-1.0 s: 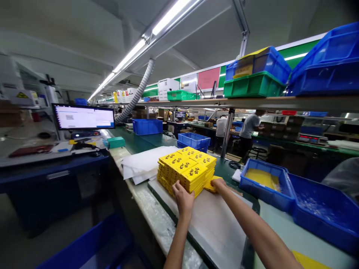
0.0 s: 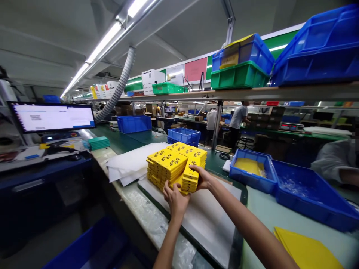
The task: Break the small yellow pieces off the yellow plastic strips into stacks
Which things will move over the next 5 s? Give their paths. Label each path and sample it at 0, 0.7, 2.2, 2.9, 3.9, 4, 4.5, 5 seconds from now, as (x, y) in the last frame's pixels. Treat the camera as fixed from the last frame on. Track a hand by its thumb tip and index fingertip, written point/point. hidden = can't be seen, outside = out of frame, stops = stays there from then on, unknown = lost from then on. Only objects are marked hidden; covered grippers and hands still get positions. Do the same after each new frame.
stack of yellow power banks: (191, 178) (234, 208) (291, 239) (290, 238) (291, 238) (291, 239) (294, 242) (293, 242)
yellow plastic sticker sheet: (306, 250) (306, 250) outside outside outside outside outside outside
left hand: (186, 191)/(179, 186) (209, 211)/(218, 193) (301, 268)/(269, 206) outside/(269, 209) outside/(272, 210) outside/(272, 210) outside/(274, 211) outside/(274, 212)
right hand: (189, 167)/(185, 173) (233, 196)/(224, 200) outside outside outside outside outside outside

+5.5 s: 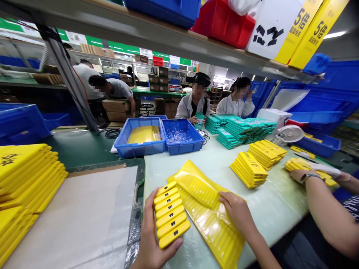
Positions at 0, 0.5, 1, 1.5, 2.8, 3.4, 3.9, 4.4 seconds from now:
yellow plastic sticker sheet: (206, 192) (209, 201) (198, 214) stops
left hand: (179, 234)/(155, 192) (181, 243)/(156, 195) (182, 239)/(152, 191) (183, 239)/(153, 192) (185, 239)/(153, 191) (186, 238)/(152, 192) (184, 240)/(155, 191) (181, 237)/(154, 188)
right hand: (222, 198)/(216, 196) (218, 203)/(218, 206) (169, 181)/(170, 184) (164, 186)/(165, 190) (181, 172)/(182, 170) (166, 193)/(168, 184) (168, 194)/(166, 185) (163, 183)/(174, 191)

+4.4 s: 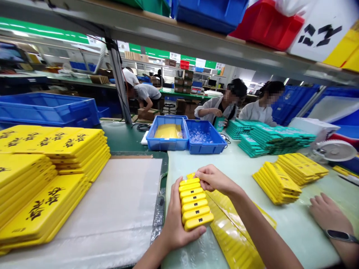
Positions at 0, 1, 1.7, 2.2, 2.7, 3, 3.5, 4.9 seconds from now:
yellow plastic sticker sheet: (233, 205) (230, 196) (229, 194) (232, 197) (231, 217) stops
left hand: (206, 229)/(181, 179) (203, 221)/(181, 177) (202, 223)/(181, 178) (199, 221)/(178, 179) (205, 231)/(181, 180) (205, 232)/(181, 180) (206, 233)/(181, 181) (206, 235)/(182, 181)
right hand: (191, 176)/(198, 186) (230, 203)/(230, 202) (229, 203)/(229, 207) (228, 202)/(230, 205) (228, 208)/(232, 212) (201, 181)/(203, 188) (197, 182)/(198, 192) (197, 192)/(199, 189)

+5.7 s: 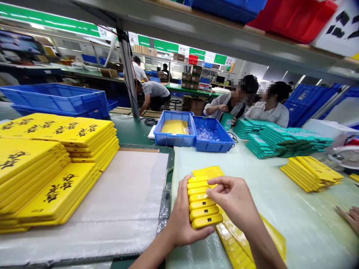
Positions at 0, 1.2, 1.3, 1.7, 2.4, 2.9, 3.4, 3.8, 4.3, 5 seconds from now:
yellow plastic sticker sheet: (241, 218) (238, 206) (238, 207) (238, 207) (239, 209) (240, 216) stops
left hand: (213, 231)/(190, 177) (210, 219)/(189, 174) (210, 219)/(189, 174) (210, 222)/(189, 174) (212, 223)/(191, 174) (212, 229)/(190, 176) (214, 229)/(191, 176) (215, 230)/(191, 177) (215, 232)/(191, 176) (214, 228)/(191, 176)
right hand: (207, 191)/(205, 184) (229, 211)/(227, 210) (230, 210)/(227, 211) (229, 209)/(227, 206) (232, 206)/(228, 204) (234, 198)/(233, 196) (208, 200)/(208, 204) (208, 198)/(209, 210) (231, 197)/(228, 187) (208, 204)/(212, 206)

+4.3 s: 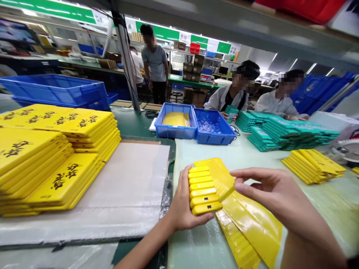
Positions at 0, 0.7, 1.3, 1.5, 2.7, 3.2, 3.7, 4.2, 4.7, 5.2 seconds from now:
yellow plastic sticker sheet: (241, 205) (241, 205) (241, 205) (241, 205) (241, 205) (237, 194) (241, 207) stops
left hand: (214, 218)/(191, 166) (214, 215)/(192, 166) (214, 215)/(192, 166) (214, 216)/(192, 166) (212, 208)/(191, 164) (211, 207)/(190, 163) (211, 209)/(189, 164) (212, 211)/(190, 164) (213, 209)/(191, 165) (214, 213)/(191, 165)
right hand: (231, 186)/(228, 177) (208, 192)/(211, 194) (209, 194)/(211, 196) (210, 195)/(210, 195) (212, 179)/(204, 168) (227, 195)/(226, 188) (234, 191)/(235, 192) (214, 198)/(215, 189) (210, 203)/(209, 191) (212, 193)/(209, 174)

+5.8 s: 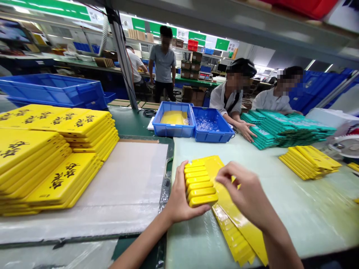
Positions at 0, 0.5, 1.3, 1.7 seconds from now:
right hand: (216, 177)/(218, 186) (222, 168)/(223, 175) (195, 186)/(195, 191) (195, 176)/(197, 179)

